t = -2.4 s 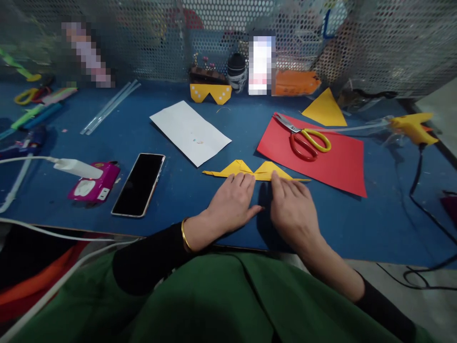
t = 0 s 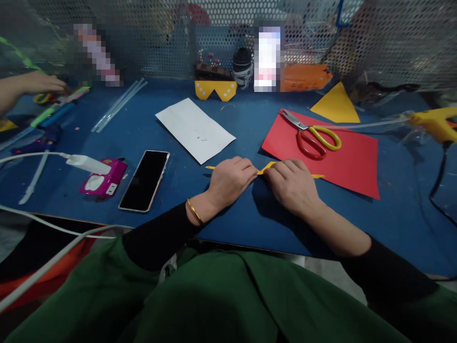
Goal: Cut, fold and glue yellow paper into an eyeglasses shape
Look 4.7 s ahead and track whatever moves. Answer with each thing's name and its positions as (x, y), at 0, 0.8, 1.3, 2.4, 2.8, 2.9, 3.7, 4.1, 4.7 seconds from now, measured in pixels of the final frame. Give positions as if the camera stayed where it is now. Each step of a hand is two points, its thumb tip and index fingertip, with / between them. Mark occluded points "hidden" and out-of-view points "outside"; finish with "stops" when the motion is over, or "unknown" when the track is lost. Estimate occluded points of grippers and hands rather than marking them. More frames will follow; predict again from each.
folded yellow paper glasses strip: (261, 171) (261, 165) (266, 162) (274, 161) (265, 165) (263, 166) (268, 168) (270, 161) (251, 191)
left hand: (258, 174)/(252, 176) (251, 153)/(248, 161) (245, 155)/(243, 160) (242, 147)/(235, 152) (259, 152)/(257, 157) (256, 154)/(255, 162) (251, 156)/(249, 164) (253, 154)/(251, 159) (272, 231)/(266, 202)
right hand: (268, 173)/(265, 176) (268, 155)/(267, 160) (274, 152)/(273, 162) (281, 154)/(282, 161) (271, 155)/(269, 163) (268, 157)/(267, 164) (278, 159)/(279, 164) (285, 153)/(285, 160) (293, 203)/(283, 200)

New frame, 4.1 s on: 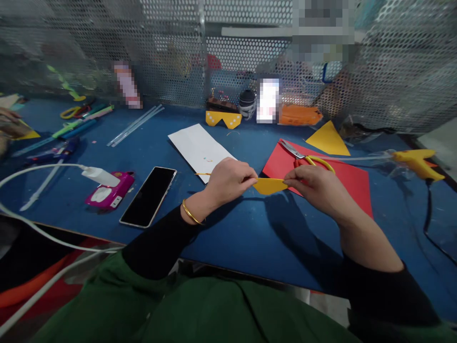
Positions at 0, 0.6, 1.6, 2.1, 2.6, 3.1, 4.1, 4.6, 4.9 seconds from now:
folded yellow paper glasses strip: (271, 186) (253, 214) (253, 214) (253, 214) (252, 214) (254, 209) (256, 195) stops
left hand: (256, 178)/(254, 183) (274, 257)/(268, 226) (277, 258)/(269, 227) (271, 250)/(269, 224) (270, 249)/(272, 222) (260, 221)/(259, 220) (258, 218)/(264, 207) stops
right hand: (286, 179)/(286, 186) (294, 228)/(284, 225) (281, 242)/(271, 227) (301, 240)/(287, 223) (297, 235)/(288, 220) (285, 222)/(277, 219) (296, 213)/(288, 200) (315, 203)/(306, 194) (286, 213)/(278, 203)

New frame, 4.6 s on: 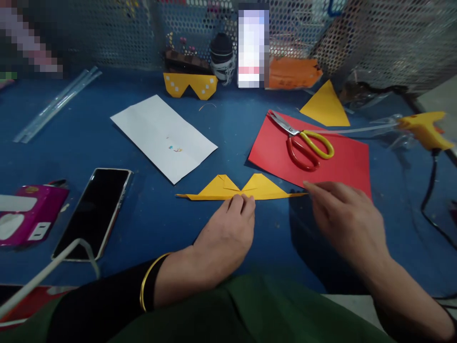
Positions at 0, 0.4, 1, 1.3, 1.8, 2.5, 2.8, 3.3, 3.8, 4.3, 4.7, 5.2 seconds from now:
left hand: (244, 222)/(254, 201) (245, 223)/(254, 201) (223, 217)/(218, 205) (201, 207)/(201, 197) (208, 209)/(207, 206) (242, 233)/(239, 198) (243, 231)/(237, 197) (239, 229)/(231, 198) (211, 223)/(202, 201) (222, 225)/(217, 200) (230, 226)/(224, 198) (231, 226)/(224, 198)
right hand: (313, 196)/(302, 186) (279, 212)/(269, 199) (266, 210)/(256, 197) (265, 208)/(255, 198) (266, 212)/(255, 198) (255, 221)/(243, 202) (275, 216)/(266, 199) (299, 206)/(294, 195) (299, 208)/(293, 195) (297, 206)/(294, 196) (256, 207)/(245, 199) (261, 205)/(248, 197)

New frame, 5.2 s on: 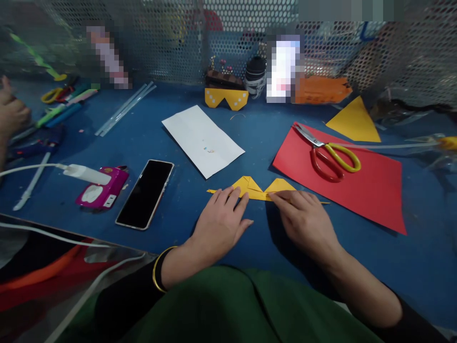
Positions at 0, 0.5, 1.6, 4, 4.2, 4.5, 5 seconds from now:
yellow hot glue gun: (449, 144) (449, 144) (449, 144) hidden outside (358, 184) (322, 205)
left hand: (252, 220)/(248, 195) (246, 200)/(246, 199) (256, 188)/(250, 192) (251, 198)/(256, 197) (251, 198)/(256, 199) (252, 199)/(254, 202) (251, 198)/(252, 203)
right hand: (282, 204)/(269, 196) (277, 202)/(271, 200) (273, 191)/(272, 195) unknown

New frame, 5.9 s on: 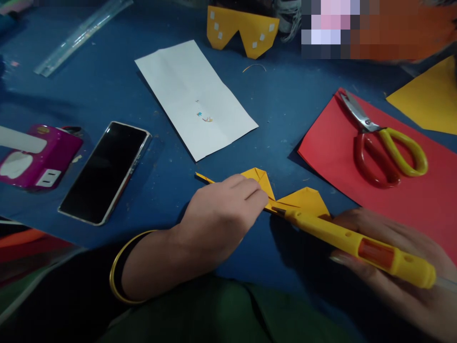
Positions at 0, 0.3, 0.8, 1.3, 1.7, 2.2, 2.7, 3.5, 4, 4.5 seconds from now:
yellow hot glue gun: (361, 247) (360, 247) (360, 247) (361, 249) (360, 247) (365, 245) (388, 235) (355, 218) (362, 219) (369, 222)
left hand: (256, 198)/(258, 207) (257, 199)/(259, 206) (256, 199)/(258, 207) (255, 200)/(258, 207) (253, 200)/(258, 207) (253, 199)/(256, 208) (259, 205)/(256, 210) (264, 196)/(260, 201) (267, 231)/(268, 216) (271, 234)/(267, 217)
right hand: (334, 253)/(329, 236) (333, 254)/(330, 237) (334, 254)/(333, 239) (335, 257)/(336, 243) (333, 255)/(334, 241) (335, 251)/(342, 243) (356, 239)/(353, 232) (317, 216)/(334, 212) (324, 212)/(341, 212) (332, 212)/(341, 215)

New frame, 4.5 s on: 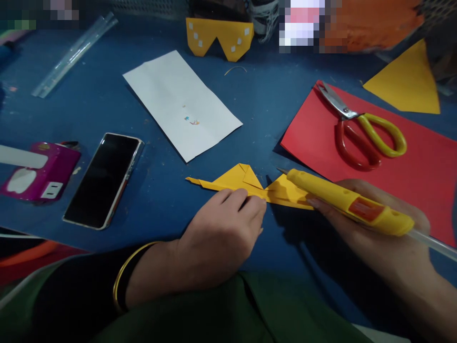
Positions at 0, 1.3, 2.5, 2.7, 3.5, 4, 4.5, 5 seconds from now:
left hand: (262, 225)/(259, 209) (260, 230)/(259, 211) (258, 230)/(258, 212) (258, 228)/(259, 209) (255, 225)/(260, 207) (256, 226)/(260, 208) (253, 230)/(257, 212) (253, 229)/(256, 214)

